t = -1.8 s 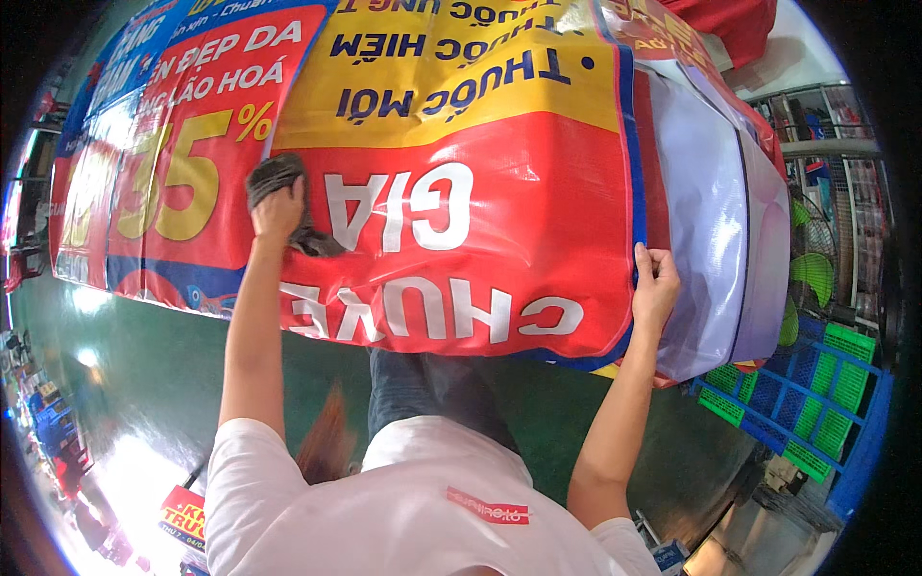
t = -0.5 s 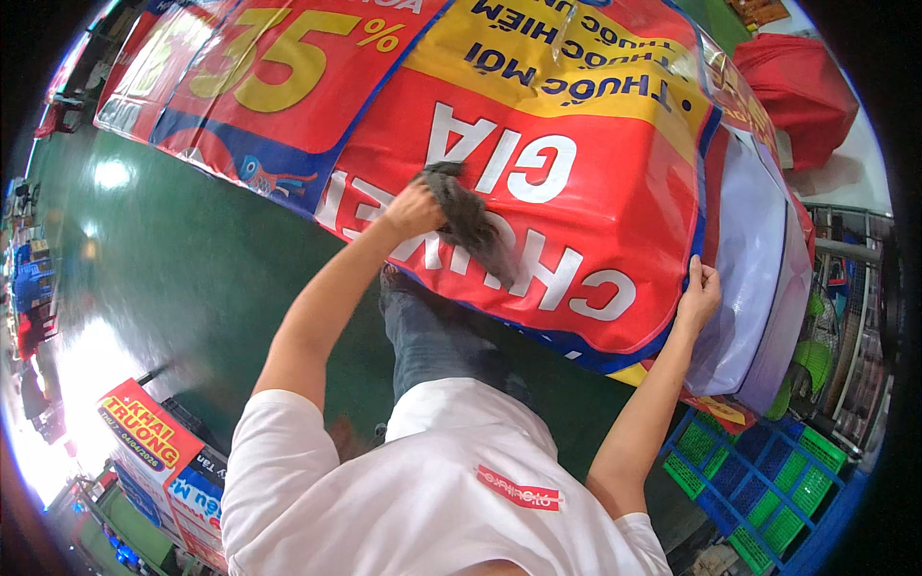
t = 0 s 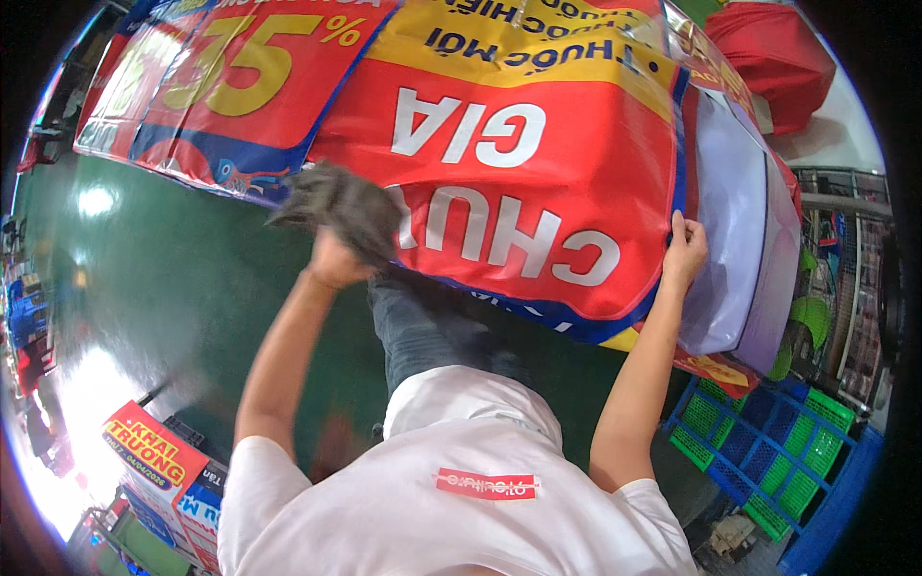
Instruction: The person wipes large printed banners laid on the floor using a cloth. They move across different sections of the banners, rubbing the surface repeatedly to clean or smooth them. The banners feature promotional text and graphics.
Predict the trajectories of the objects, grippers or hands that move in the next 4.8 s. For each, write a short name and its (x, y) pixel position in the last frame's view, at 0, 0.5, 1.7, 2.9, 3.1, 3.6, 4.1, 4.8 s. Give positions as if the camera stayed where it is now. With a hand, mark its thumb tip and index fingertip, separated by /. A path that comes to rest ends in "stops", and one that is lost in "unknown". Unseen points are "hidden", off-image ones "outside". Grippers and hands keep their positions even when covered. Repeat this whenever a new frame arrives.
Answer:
dark grey wiping cloth: (343, 209) (514, 230) (469, 210) (439, 98) (425, 136) stops
red and yellow CHUYÊN GIA banner: (497, 86) (506, 83) (512, 97) (514, 84) (511, 87) (489, 94) (492, 82) (481, 87)
left hand: (385, 243)/(390, 209) (557, 287)/(571, 256) (462, 205)/(438, 188) (445, 130)/(454, 120) (355, 166)/(349, 144) (294, 160)/(260, 145) (287, 152)/(284, 156) (269, 148)/(261, 152)
right hand: (678, 210)/(681, 221) (670, 210)/(672, 222) (661, 196)/(662, 203) (676, 207)/(679, 216) (675, 211)/(677, 220) (671, 220)/(673, 230) (677, 270)/(677, 275) (637, 303)/(642, 311)

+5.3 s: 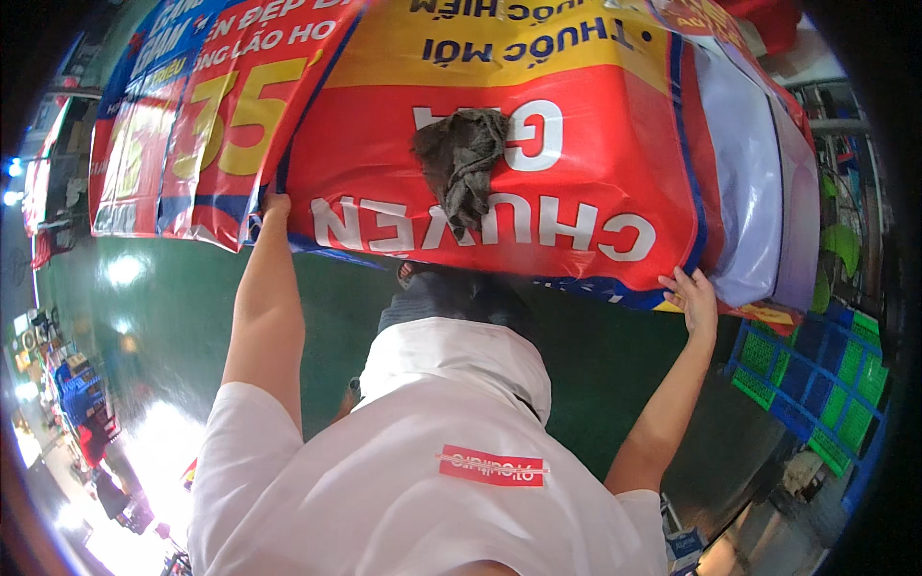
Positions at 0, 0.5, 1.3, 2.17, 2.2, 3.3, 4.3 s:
dark grey wiping cloth: (462, 158) (462, 158) (462, 158) (395, 155) (396, 153) (297, 178) (431, 103)
left hand: (284, 195)/(277, 198) (255, 186)/(263, 187) (330, 250)/(326, 239) (352, 206)/(335, 197) (352, 205)/(338, 199) (377, 235)/(370, 208) (344, 212)/(342, 185)
right hand: (678, 268)/(678, 264) (719, 280)/(715, 283) (682, 262)/(701, 247) (416, 194)/(395, 170) (417, 195)/(394, 171) (334, 201)/(309, 198) (437, 121)/(454, 108)

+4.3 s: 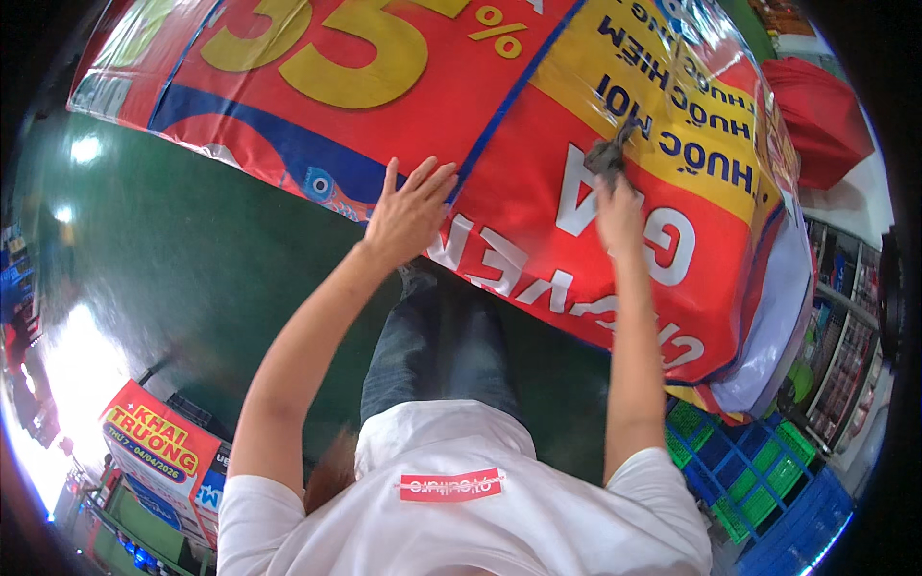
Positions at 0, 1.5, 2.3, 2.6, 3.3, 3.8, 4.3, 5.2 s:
dark grey wiping cloth: (608, 156) (486, 252) (585, 280) (570, 299) (356, 106) outside outside (255, 93)
left hand: (441, 209)/(452, 176) (409, 178)/(438, 153) (406, 178)/(437, 152) (413, 184)/(442, 157) (217, 145)/(227, 126) (224, 135)/(224, 98) (222, 139)/(223, 101) (232, 138)/(230, 101)
right hand: (598, 173)/(607, 162) (462, 276)/(475, 252) (557, 290)/(582, 276) (528, 298)/(551, 282) (398, 138)/(398, 107) outside outside (263, 108)/(258, 82)

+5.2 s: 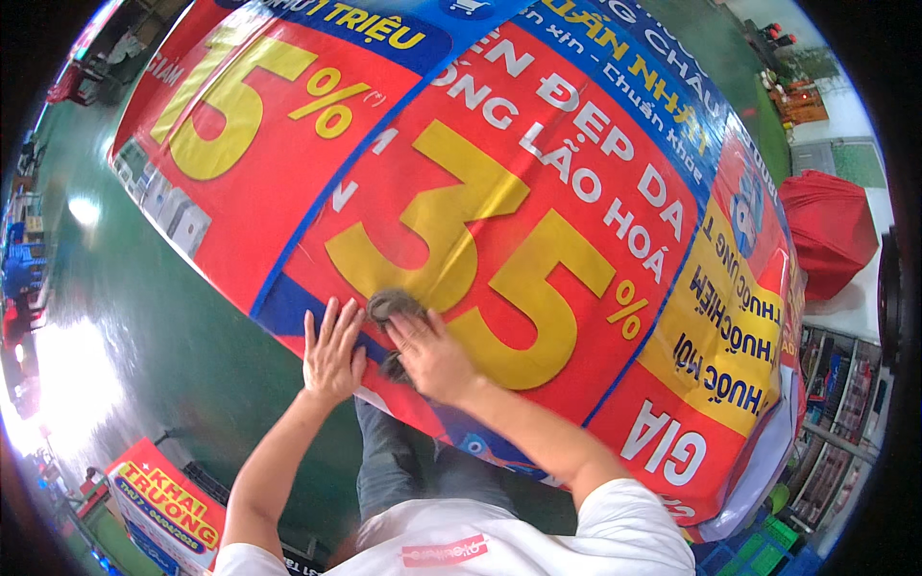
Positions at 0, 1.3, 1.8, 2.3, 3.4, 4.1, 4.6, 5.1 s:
dark grey wiping cloth: (396, 323) (358, 162) (325, 302) (516, 158) (626, 210) (634, 292) (585, 262) (369, 150)
left hand: (360, 353)/(359, 312) (272, 295)/(270, 260) (264, 287)/(264, 249) (266, 282)/(264, 244) (254, 260)/(256, 225) (251, 250)/(253, 216) (262, 253)/(263, 219) (276, 257)/(272, 221)
right hand: (408, 346)/(399, 309) (391, 184)/(380, 150) (355, 335)/(330, 304) (480, 211)/(504, 172) (611, 209)/(636, 208) (612, 303)/(639, 293) (559, 257)/(575, 249) (370, 149)/(394, 119)

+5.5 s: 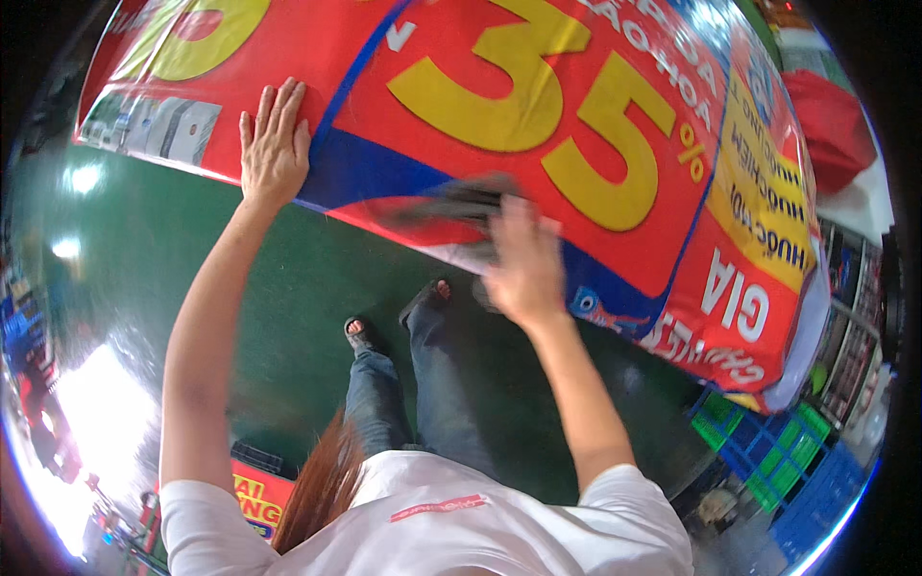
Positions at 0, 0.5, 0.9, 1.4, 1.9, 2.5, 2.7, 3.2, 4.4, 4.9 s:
dark grey wiping cloth: (458, 212) (333, 159) (575, 258) (523, 281) (332, 231) (666, 209) (632, 196) (695, 285) (642, 305) (688, 362)
left hand: (303, 120)/(301, 82) (296, 102)/(295, 67) (301, 97)/(297, 62) (309, 103)/(300, 67) (309, 98)/(309, 69) (317, 105)/(304, 67) (400, 71)/(383, 38) (680, 222)/(687, 195) (615, 305)/(643, 301) (602, 299)/(620, 295)
right hand: (490, 270)/(502, 221) (354, 206)/(348, 174) (553, 293)/(560, 270) (562, 309)/(536, 279) (363, 231)/(331, 210) (723, 172)/(695, 144) (707, 178)/(664, 148) (740, 280)/(728, 222) (600, 311)/(633, 312) (654, 344)/(676, 344)

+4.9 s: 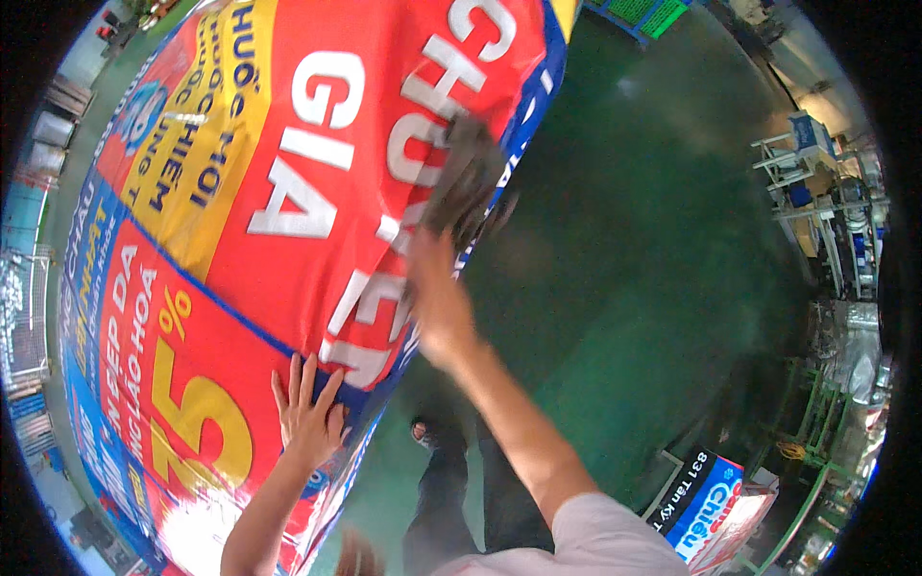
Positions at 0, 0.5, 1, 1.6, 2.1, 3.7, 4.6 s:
dark grey wiping cloth: (464, 184) (517, 124) (435, 292) (320, 475) (238, 494) (155, 320) (214, 538)
left hand: (338, 408)/(337, 373) (328, 431)/(324, 406) (329, 426)/(327, 397) (306, 453)/(297, 407) (198, 522)/(183, 501) (286, 543)/(261, 530) outside/(245, 575)
right hand: (418, 285)/(422, 232) (499, 98)/(503, 70) (428, 220)/(417, 188) (330, 469)/(306, 450) unknown

